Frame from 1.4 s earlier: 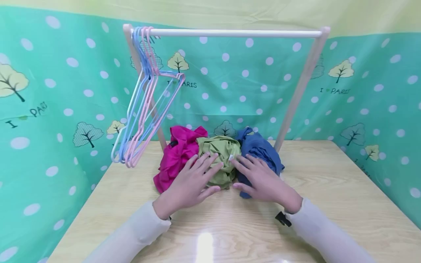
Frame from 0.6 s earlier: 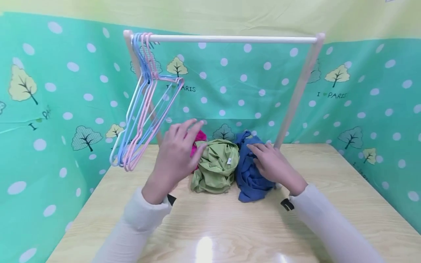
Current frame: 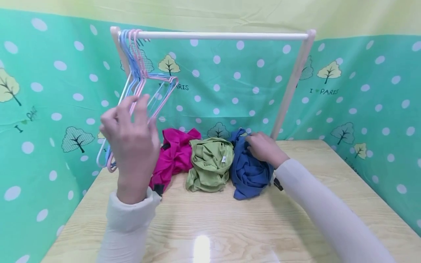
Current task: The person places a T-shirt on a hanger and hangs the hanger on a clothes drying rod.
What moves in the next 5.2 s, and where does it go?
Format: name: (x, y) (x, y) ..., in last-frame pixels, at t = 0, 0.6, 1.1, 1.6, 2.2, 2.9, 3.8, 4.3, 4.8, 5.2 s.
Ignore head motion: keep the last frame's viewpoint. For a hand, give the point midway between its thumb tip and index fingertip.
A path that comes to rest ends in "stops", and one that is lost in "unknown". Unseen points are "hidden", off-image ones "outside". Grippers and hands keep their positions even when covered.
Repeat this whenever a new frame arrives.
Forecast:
blue T-shirt: (249, 168) (250, 168) (250, 167) (250, 168) (249, 168) (249, 167) (249, 163) (249, 156) (248, 151) (248, 151)
pink wire hanger: (148, 100) (147, 103) (149, 100) (148, 99) (147, 99) (155, 95) (177, 90) (188, 103) (192, 108) (202, 110)
left hand: (145, 105) (109, 114) (102, 113) (102, 110) (109, 114) (117, 111) (132, 114) (136, 121) (134, 125) (146, 127)
right hand: (245, 145) (247, 146) (246, 147) (246, 145) (246, 145) (246, 142) (247, 129) (250, 115) (258, 106) (258, 106)

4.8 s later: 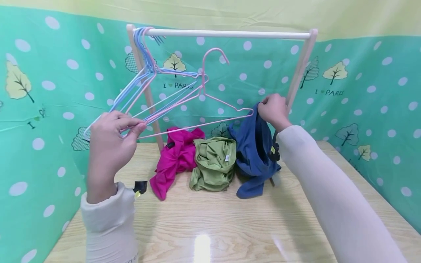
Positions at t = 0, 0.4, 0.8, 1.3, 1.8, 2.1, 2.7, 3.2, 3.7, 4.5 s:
blue T-shirt: (254, 152) (254, 152) (253, 152) (254, 151) (254, 145) (252, 145) (250, 146) (248, 147) (249, 149) (246, 145)
pink wire hanger: (202, 110) (213, 112) (220, 108) (224, 103) (218, 98) (218, 101) (224, 105) (226, 102) stops
left hand: (141, 125) (152, 127) (168, 129) (175, 127) (166, 124) (165, 125) (169, 125) (174, 127) (173, 126) (180, 127)
right hand: (264, 107) (264, 107) (262, 105) (241, 99) (252, 91) (250, 99) (239, 100) (237, 94) (246, 107) (231, 95)

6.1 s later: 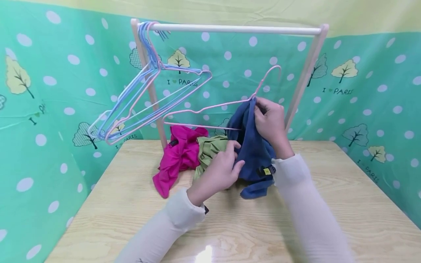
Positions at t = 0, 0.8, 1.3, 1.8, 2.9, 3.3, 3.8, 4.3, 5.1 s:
blue T-shirt: (252, 148) (252, 150) (244, 147) (238, 147) (230, 156) (227, 154) (225, 151) (220, 151) (219, 141)
pink wire hanger: (248, 101) (263, 106) (266, 106) (268, 106) (253, 114) (256, 111) (258, 110) (260, 109) (261, 92)
left hand: (241, 155) (232, 156) (214, 140) (199, 126) (194, 131) (188, 119) (184, 147) (166, 117) (165, 87)
right hand: (250, 101) (264, 110) (266, 107) (267, 109) (254, 117) (254, 113) (256, 112) (258, 114) (261, 100)

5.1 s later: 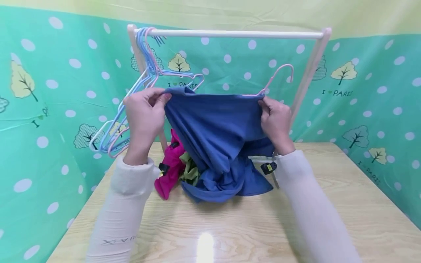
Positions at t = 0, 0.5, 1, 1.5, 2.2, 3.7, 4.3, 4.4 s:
blue T-shirt: (218, 142) (221, 152) (219, 147) (220, 144) (215, 147) (214, 157) stops
pink wire hanger: (259, 94) (248, 90) (251, 85) (260, 83) (261, 83) (246, 92) (235, 95) (233, 94)
left hand: (165, 90) (181, 104) (173, 125) (167, 116) (155, 100) (169, 117) (183, 118) (181, 117)
right hand: (260, 102) (252, 95) (254, 92) (264, 91) (263, 90) (250, 98) (237, 98) (236, 98)

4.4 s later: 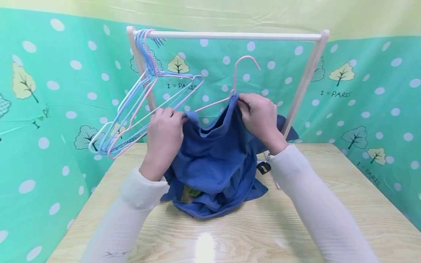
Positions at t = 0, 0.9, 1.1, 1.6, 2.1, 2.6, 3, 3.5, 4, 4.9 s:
blue T-shirt: (214, 161) (214, 155) (214, 155) (214, 153) (215, 159) (214, 161) (210, 160) (208, 152) (207, 150) (212, 151)
pink wire hanger: (232, 96) (215, 86) (215, 88) (214, 90) (218, 95) (222, 99) (220, 99) (243, 86) (252, 85) (247, 87)
left hand: (180, 118) (157, 110) (156, 110) (157, 110) (159, 114) (163, 115) (164, 118) (143, 109) (136, 111) (156, 114)
right hand: (235, 99) (249, 100) (256, 104) (262, 103) (253, 112) (260, 117) (258, 119) (271, 114) (277, 114) (275, 115)

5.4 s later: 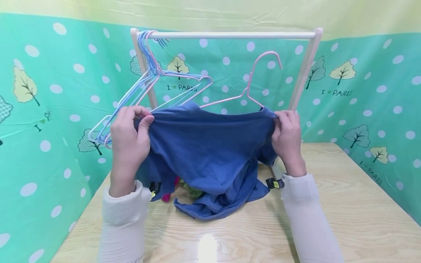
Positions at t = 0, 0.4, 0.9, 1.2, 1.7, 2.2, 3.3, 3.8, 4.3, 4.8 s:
blue T-shirt: (210, 153) (211, 155) (216, 157) (215, 158) (215, 158) (217, 158) (219, 171) (222, 175) (222, 170) (226, 161)
pink wire hanger: (247, 94) (247, 97) (231, 96) (228, 96) (224, 96) (230, 98) (243, 118) (247, 124) (243, 115) (250, 90)
left hand: (147, 115) (150, 121) (171, 119) (166, 118) (162, 117) (169, 118) (191, 136) (203, 146) (199, 145) (173, 129)
right hand: (275, 115) (276, 115) (267, 117) (264, 117) (275, 118) (275, 110) (237, 118) (239, 123) (234, 115) (242, 91)

